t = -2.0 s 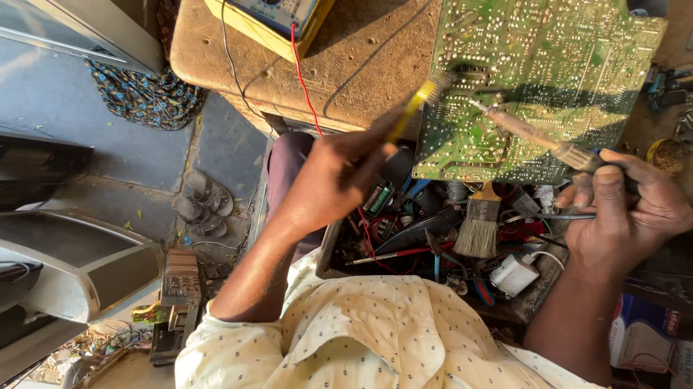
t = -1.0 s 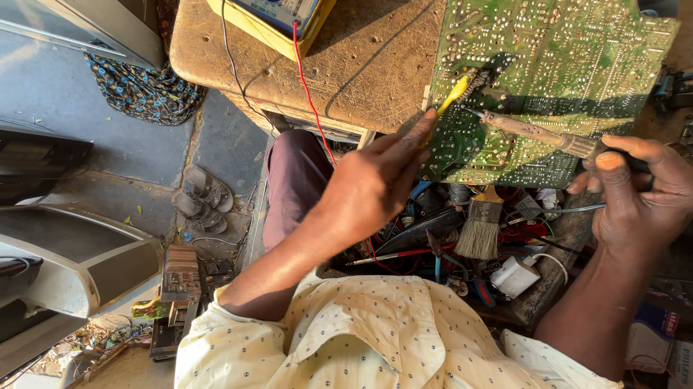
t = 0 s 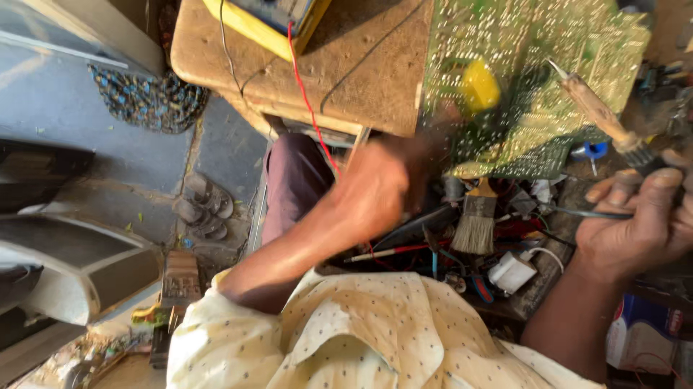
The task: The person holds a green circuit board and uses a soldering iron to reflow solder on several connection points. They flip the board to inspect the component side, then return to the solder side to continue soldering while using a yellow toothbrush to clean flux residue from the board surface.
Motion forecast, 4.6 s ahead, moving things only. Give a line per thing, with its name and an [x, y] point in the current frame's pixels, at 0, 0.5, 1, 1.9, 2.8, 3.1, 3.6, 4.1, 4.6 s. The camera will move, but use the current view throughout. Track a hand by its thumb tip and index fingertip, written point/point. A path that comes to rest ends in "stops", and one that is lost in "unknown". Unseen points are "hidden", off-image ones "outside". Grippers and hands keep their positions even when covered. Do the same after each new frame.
yellow toothbrush: [472, 95] [395, 94] [408, 98] [406, 102] [443, 115] [467, 158] [476, 190] [406, 101] [411, 101]
soldering iron: [617, 134] [556, 151] [558, 147] [562, 149] [556, 148] [672, 109] [585, 148] [560, 157] [559, 157]
left hand: [407, 173]/[438, 115] [391, 142]/[383, 99] [415, 158]/[403, 86] [418, 155]/[400, 89] [403, 194]/[425, 127] [429, 200]/[458, 155] [418, 215]/[437, 207] [412, 156]/[400, 93] [419, 155]/[408, 90]
right hand: [662, 178]/[651, 173] [603, 163]/[597, 163] [598, 160]/[600, 158] [603, 161]/[601, 159] [606, 169]/[600, 169] [692, 194]/[663, 218] [634, 169]/[623, 171] [611, 170]/[603, 172] [608, 171]/[599, 173]

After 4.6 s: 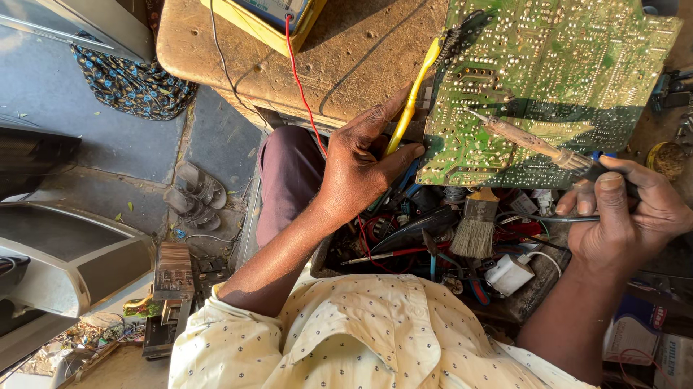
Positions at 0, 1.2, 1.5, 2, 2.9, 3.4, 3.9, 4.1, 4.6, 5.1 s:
yellow toothbrush: [413, 97] [451, 109] [449, 116] [463, 115] [415, 101] [417, 102] [451, 113] [452, 117] [466, 100] [426, 118]
soldering iron: [560, 157] [553, 151] [561, 153] [649, 143] [561, 159] [563, 151] [553, 151] [548, 152] [643, 150] [567, 158]
left hand: [419, 153]/[409, 86] [418, 174]/[435, 114] [410, 192]/[431, 126] [427, 180]/[460, 122] [420, 157]/[414, 83] [425, 155]/[414, 84] [417, 179]/[434, 116] [408, 186]/[433, 121] [424, 183]/[448, 125] [414, 180]/[415, 123]
right hand: [608, 173]/[600, 175] [589, 161]/[591, 154] [614, 174]/[602, 180] [670, 199]/[649, 210] [611, 176]/[602, 178] [604, 159]/[603, 159] [589, 159]/[589, 158] [597, 171]/[595, 167] [670, 207]/[650, 213] [616, 176]/[608, 176]

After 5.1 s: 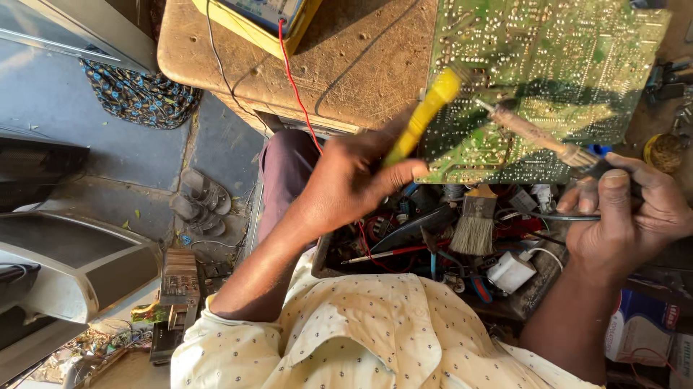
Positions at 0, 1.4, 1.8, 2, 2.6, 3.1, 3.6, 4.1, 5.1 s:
yellow toothbrush: [422, 117] [409, 101] [411, 102] [414, 102] [448, 108] [449, 111] [406, 92] [412, 104] [450, 111]
soldering iron: [566, 153] [564, 155] [565, 148] [564, 145] [552, 148] [667, 103] [588, 153] [562, 159] [554, 155]
left hand: [412, 179]/[411, 123] [420, 156]/[407, 87] [419, 155]/[408, 88] [419, 152]/[410, 84] [405, 172]/[433, 111] [400, 200]/[432, 175] [419, 154]/[412, 94] [419, 159]/[407, 88] [422, 170]/[435, 111]
right hand: [616, 171]/[608, 171] [617, 170]/[610, 171] [609, 157]/[609, 159] [608, 154]/[609, 154] [587, 155]/[588, 153] [691, 201]/[659, 214] [642, 178]/[630, 177] [614, 174]/[606, 177] [596, 166]/[596, 164]

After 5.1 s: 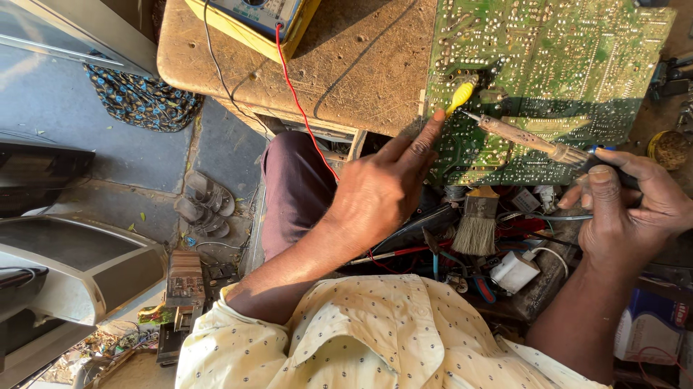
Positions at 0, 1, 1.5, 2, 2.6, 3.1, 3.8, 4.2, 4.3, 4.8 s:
yellow toothbrush: [449, 110] [468, 110] [402, 96] [413, 99] [415, 103] stops
soldering iron: [557, 152] [620, 146] [562, 161] [560, 169] [527, 184] [531, 184] [577, 145] [579, 145] [581, 144] [596, 133]
left hand: [423, 169]/[435, 111] [426, 171]/[441, 155] [416, 154]/[400, 79] [426, 158]/[409, 78] [428, 161]/[415, 83] stops
right hand: [599, 162]/[599, 160] [671, 184]/[650, 185] [616, 176]/[603, 180] [601, 184]/[597, 182] [561, 217]/[573, 207] [566, 210]/[574, 205] [620, 156]/[627, 151] [626, 154]/[632, 150] [628, 153]/[634, 149] [657, 147]/[657, 128]

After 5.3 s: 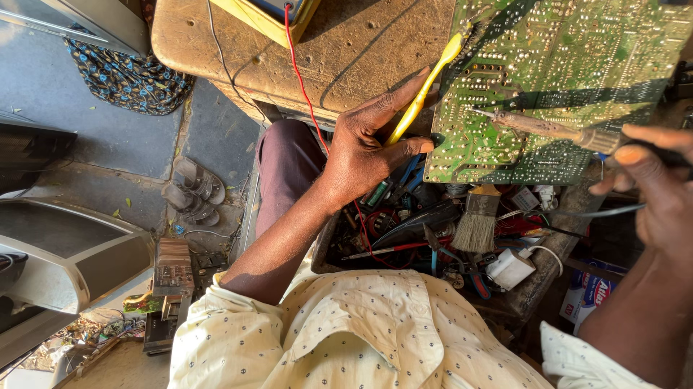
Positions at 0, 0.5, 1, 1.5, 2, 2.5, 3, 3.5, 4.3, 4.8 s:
yellow toothbrush: [423, 92] [422, 92] [419, 89] [415, 87] [442, 93] [439, 112] [479, 116] [398, 90] [427, 33] [444, 50]
soldering iron: [587, 138] [538, 179] [523, 173] [520, 167] [509, 175] [506, 177] [620, 186] [594, 176] [595, 155] [589, 148]
left hand: [432, 153]/[423, 73] [432, 152]/[423, 72] [430, 146]/[422, 71] [424, 133]/[413, 65] [412, 155]/[428, 99] [394, 183]/[422, 119] [407, 195]/[442, 153] [420, 147]/[398, 70] [446, 88]/[442, 32] [445, 111]/[456, 50]
right hand: [626, 148]/[630, 135] [562, 196]/[568, 192] [540, 200]/[554, 188] [535, 192]/[549, 182] [526, 199]/[539, 189] [526, 198]/[534, 191] [635, 242]/[634, 223] [633, 226]/[633, 216] [651, 186]/[647, 184] [649, 169]/[644, 171]

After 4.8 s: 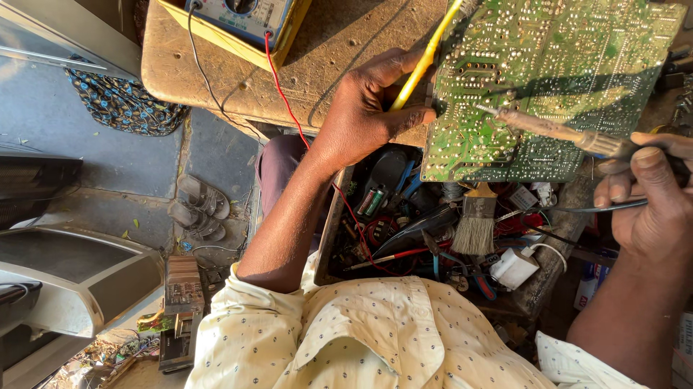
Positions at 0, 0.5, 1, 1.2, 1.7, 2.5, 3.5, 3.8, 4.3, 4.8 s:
yellow toothbrush: [428, 56] [430, 58] [433, 58] [433, 56] [431, 56] [444, 108] [433, 98] [422, 55] stops
soldering iron: [584, 139] [576, 140] [579, 134] [579, 136] [563, 148] [539, 149] [584, 156] [563, 158] [564, 159] [568, 149]
left hand: [434, 116]/[440, 56] [435, 120]/[442, 61] [435, 120]/[442, 63] [434, 117]/[441, 62] [432, 111]/[433, 52] [411, 175]/[430, 110] [412, 148]/[417, 122] [433, 117]/[423, 28] [424, 126]/[423, 44] [425, 128]/[428, 42]
right hand: [646, 157]/[640, 159] [637, 156]/[631, 158] [634, 147]/[639, 142] [628, 148]/[638, 143] [602, 162]/[606, 158] [573, 164]/[575, 158] [633, 181]/[624, 177] [609, 177]/[607, 177] [615, 178]/[610, 180] [615, 163]/[618, 162]

